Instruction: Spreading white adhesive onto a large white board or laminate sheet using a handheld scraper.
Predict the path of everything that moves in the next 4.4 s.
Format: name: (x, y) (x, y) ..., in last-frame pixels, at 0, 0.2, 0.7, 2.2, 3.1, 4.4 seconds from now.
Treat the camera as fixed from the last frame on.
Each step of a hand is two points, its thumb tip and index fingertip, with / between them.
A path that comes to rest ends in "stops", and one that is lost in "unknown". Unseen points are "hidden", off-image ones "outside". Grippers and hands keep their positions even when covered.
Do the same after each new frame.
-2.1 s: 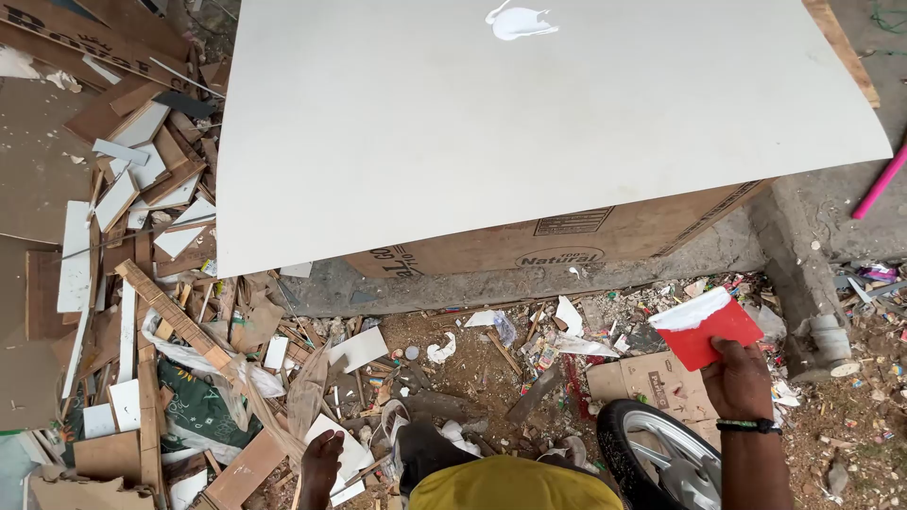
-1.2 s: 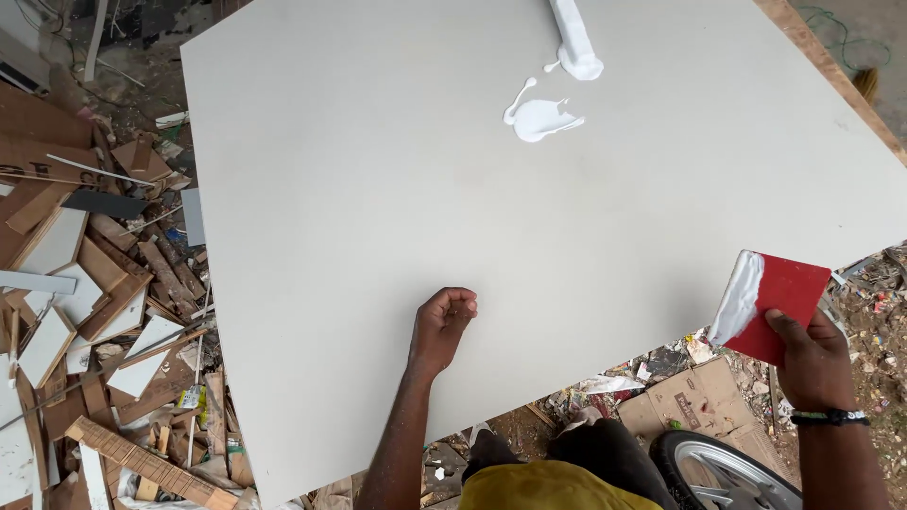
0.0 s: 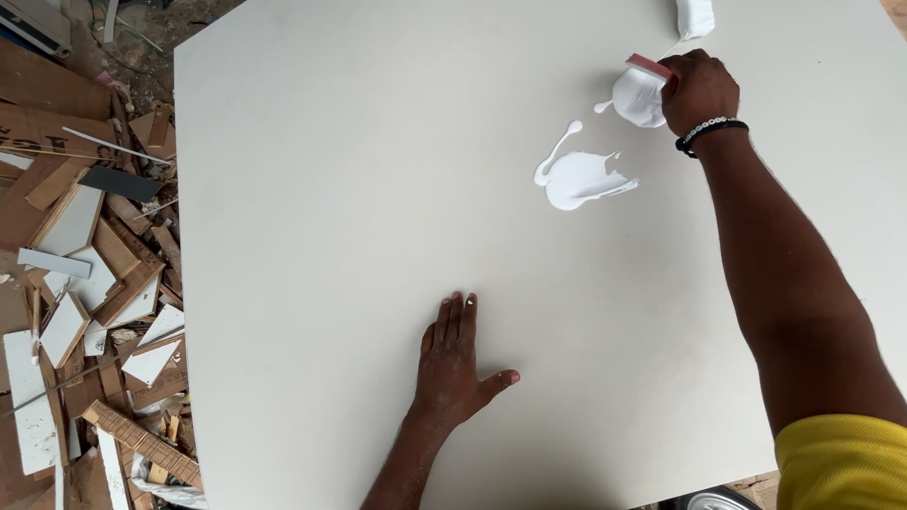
red plastic scraper: (651, 68) (651, 71) (531, 327) (347, 304) (662, 153) (540, 249)
left hand: (524, 382)/(466, 304) (495, 388)/(454, 307) (444, 373)/(435, 310) (418, 451)/(408, 374) (205, 438)/(213, 429) (245, 428)/(247, 430)
right hand: (672, 82)/(663, 70) (661, 88)/(659, 81) (565, 336)/(545, 317) (373, 328)/(349, 297) (658, 183)/(665, 188) (540, 282)/(546, 253)

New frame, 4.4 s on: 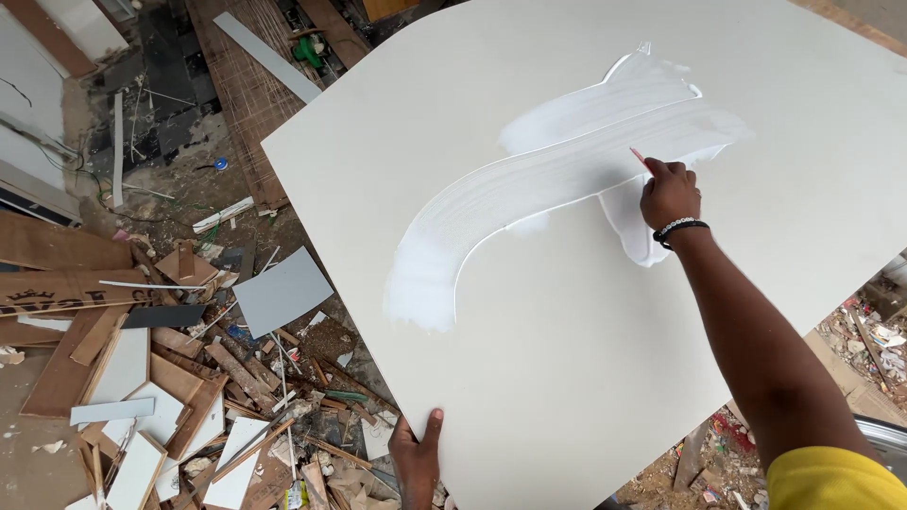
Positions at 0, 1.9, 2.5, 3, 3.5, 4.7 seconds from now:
red plastic scraper: (642, 160) hidden hidden (449, 118) (335, 329) hidden

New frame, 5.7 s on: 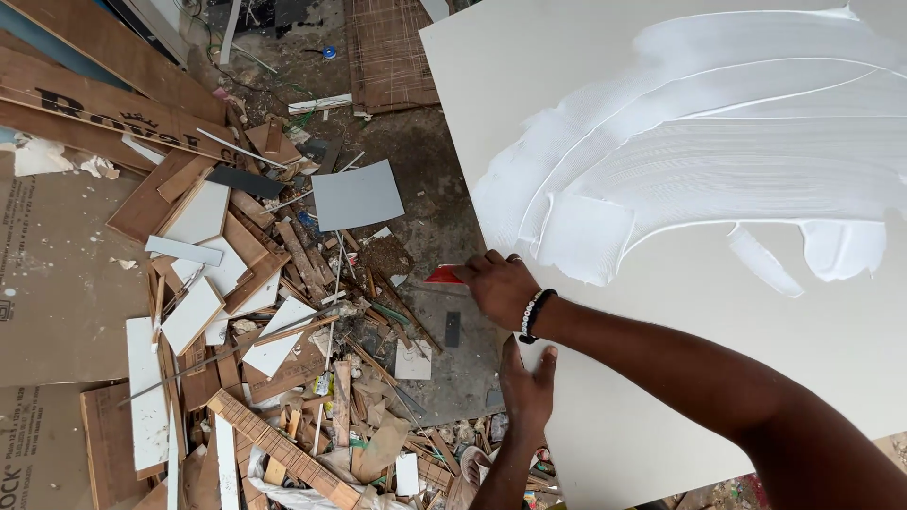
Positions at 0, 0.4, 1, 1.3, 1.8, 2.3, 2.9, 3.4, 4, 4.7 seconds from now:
red plastic scraper: (448, 278) (584, 165) (621, 202) (524, 269) (639, 233) (593, 312) (715, 215) (613, 359) (587, 336) (828, 275)
left hand: (554, 347)/(529, 332) (558, 359)/(529, 336) (569, 404)/(540, 374) (574, 418)/(547, 387) (587, 472)/(567, 431) (586, 473)/(572, 441) (595, 482)/(580, 466) (592, 483)/(576, 461) outside/(585, 483) (574, 472)/(572, 451)
right hand: (483, 280)/(465, 256) (595, 189)/(591, 172) (624, 229)/(615, 207) (547, 295)/(534, 268) (646, 262)/(634, 238) (627, 342)/(607, 311) (731, 246)/(724, 217) (656, 384)/(627, 351) (619, 376)/(595, 338) (846, 304)/(838, 271)

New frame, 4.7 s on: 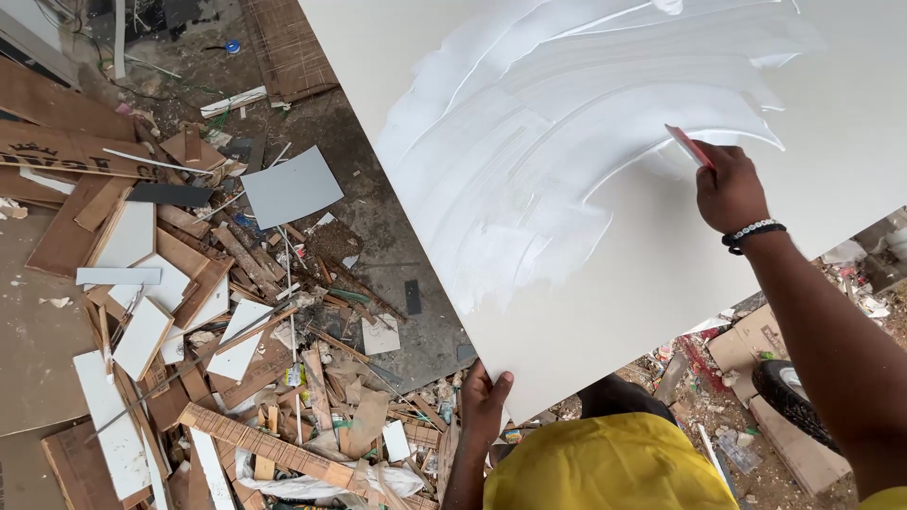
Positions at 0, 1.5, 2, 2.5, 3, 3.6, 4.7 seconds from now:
red plastic scraper: (689, 147) (496, 184) (521, 398) (501, 382) (461, 413) (509, 408) (811, 64)
left hand: (511, 374)/(509, 359) (494, 396)/(505, 377) (520, 396)/(523, 371) (527, 387)/(531, 364) (528, 389)/(537, 363) (530, 387)/(544, 362) (483, 413)/(500, 383)
right hand: (706, 169)/(696, 142) (527, 199)/(504, 184) (562, 401)/(525, 381) (539, 390)/(504, 372) (502, 408)/(464, 393) (556, 414)/(513, 392) (822, 89)/(813, 72)

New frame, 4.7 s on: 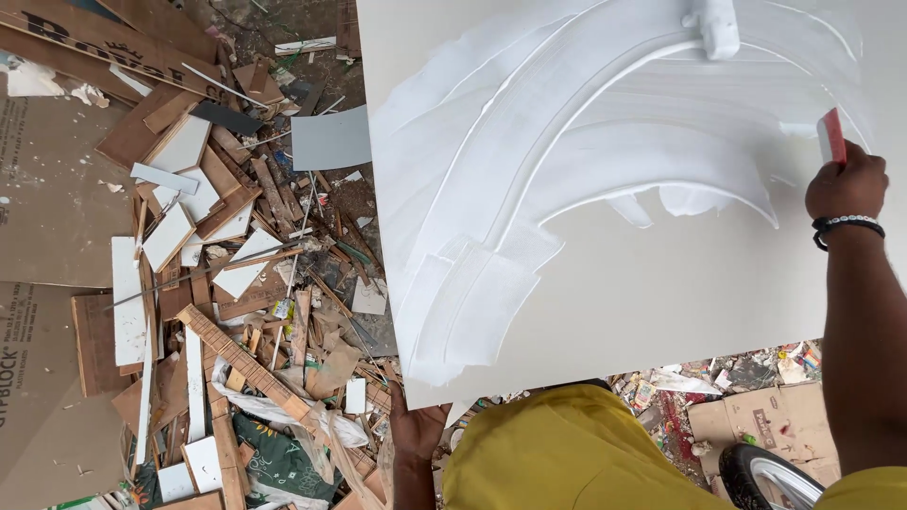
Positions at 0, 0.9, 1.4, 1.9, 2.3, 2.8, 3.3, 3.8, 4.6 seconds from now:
red plastic scraper: (832, 139) (711, 22) (553, 146) (441, 430) (402, 402) (390, 439) (400, 462) (408, 450) (406, 461)
left hand: (392, 384)/(420, 364) (374, 432)/(418, 394) (371, 435)/(426, 395) (426, 413)/(440, 392) (431, 413)/(442, 395) (417, 412)/(439, 396) (416, 413)/(438, 401) (424, 414)/(440, 407) (407, 414)/(432, 401)
right hand: (835, 169)/(833, 148) (721, 41)/(716, 24) (581, 164)/(563, 148) (478, 444)/(445, 414) (433, 423)/(411, 395) (430, 463)/(393, 432) (442, 479)/(398, 450) (451, 469)/(405, 442) (450, 465)/(411, 438)

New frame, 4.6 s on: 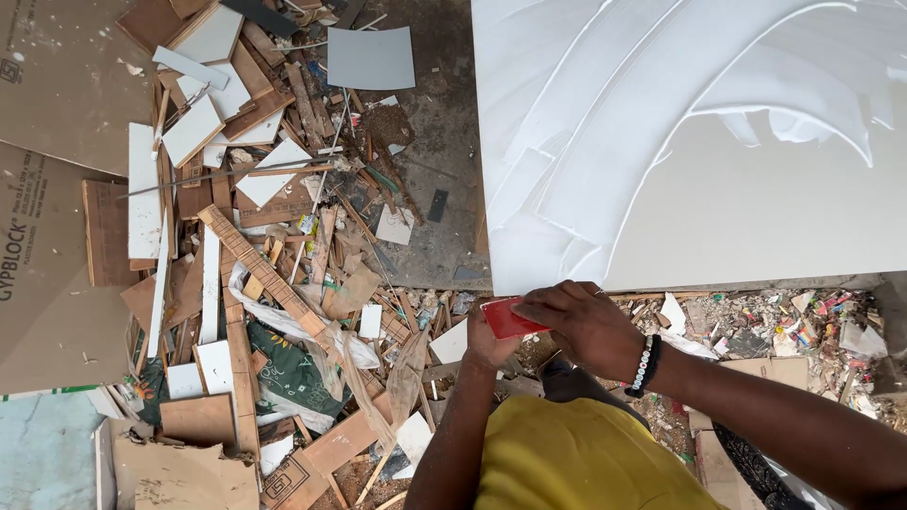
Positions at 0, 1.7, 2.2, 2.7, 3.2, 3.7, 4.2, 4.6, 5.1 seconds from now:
red plastic scraper: (512, 317) outside (659, 245) (751, 263) (897, 55) (669, 24) (664, 309) (603, 280) (730, 202)
left hand: (485, 296)/(512, 285) (480, 376)/(489, 348) (503, 305)/(520, 284) (507, 312)/(534, 300) (517, 320)/(529, 296) (529, 329)/(551, 308) (511, 324)/(557, 292) (486, 321)/(544, 293) (476, 331)/(524, 300)
right hand: (554, 325)/(521, 295) (784, 4)/outside (683, 277)/(662, 246) (772, 297)/(766, 260) (903, 79)/(895, 67) (687, 43)/(674, 20) (704, 325)/(674, 300) (626, 307)/(614, 279) (736, 237)/(730, 205)

